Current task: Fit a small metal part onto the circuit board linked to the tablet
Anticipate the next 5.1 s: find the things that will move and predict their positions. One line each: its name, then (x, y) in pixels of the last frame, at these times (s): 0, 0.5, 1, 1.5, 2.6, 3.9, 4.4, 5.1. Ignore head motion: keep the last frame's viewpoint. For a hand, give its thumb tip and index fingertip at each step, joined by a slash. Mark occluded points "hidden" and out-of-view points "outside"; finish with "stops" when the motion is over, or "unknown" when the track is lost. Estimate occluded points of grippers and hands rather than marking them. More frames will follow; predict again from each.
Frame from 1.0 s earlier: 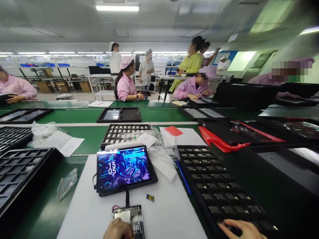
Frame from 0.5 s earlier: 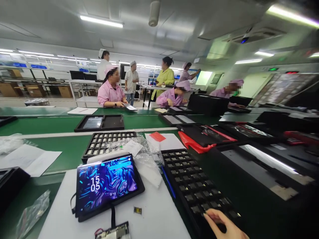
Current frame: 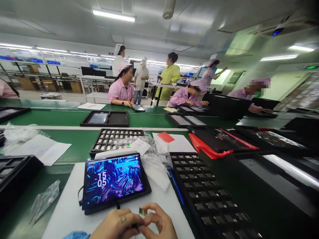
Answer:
small shiny metal part: (138, 226) (123, 195) (121, 199) (123, 202) (123, 207) (123, 206) (123, 201) (124, 208)
small black and gold module: (143, 212) (145, 217) (132, 208) (133, 214) (132, 216) (131, 215) (131, 211) (131, 217)
left hand: (138, 228)/(144, 225) (124, 195)/(120, 193) (125, 196)/(121, 201) (127, 199)/(124, 204) (127, 202)/(125, 207) (129, 201)/(126, 207) (125, 195)/(124, 200) (129, 205)/(125, 207)
right hand: (139, 227)/(140, 208) (146, 217)/(144, 217) (130, 202)/(130, 204) (132, 202)/(134, 206) (129, 210)/(130, 212) (126, 204)/(131, 213) (129, 205)/(129, 204) (127, 206)/(130, 216)

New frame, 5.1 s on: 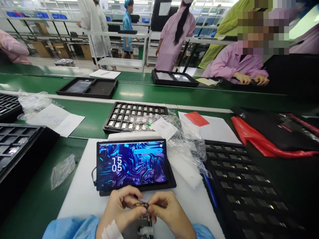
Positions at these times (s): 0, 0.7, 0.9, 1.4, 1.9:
small shiny metal part: (142, 204) (160, 220) (157, 222) stops
left hand: (149, 207)/(142, 200) outside outside/(147, 236) outside/(148, 234) outside/(148, 227)
right hand: (146, 208)/(147, 211) (163, 218)/(163, 217) (161, 221)/(160, 222) (163, 222)/(160, 221) (161, 220)/(156, 217)

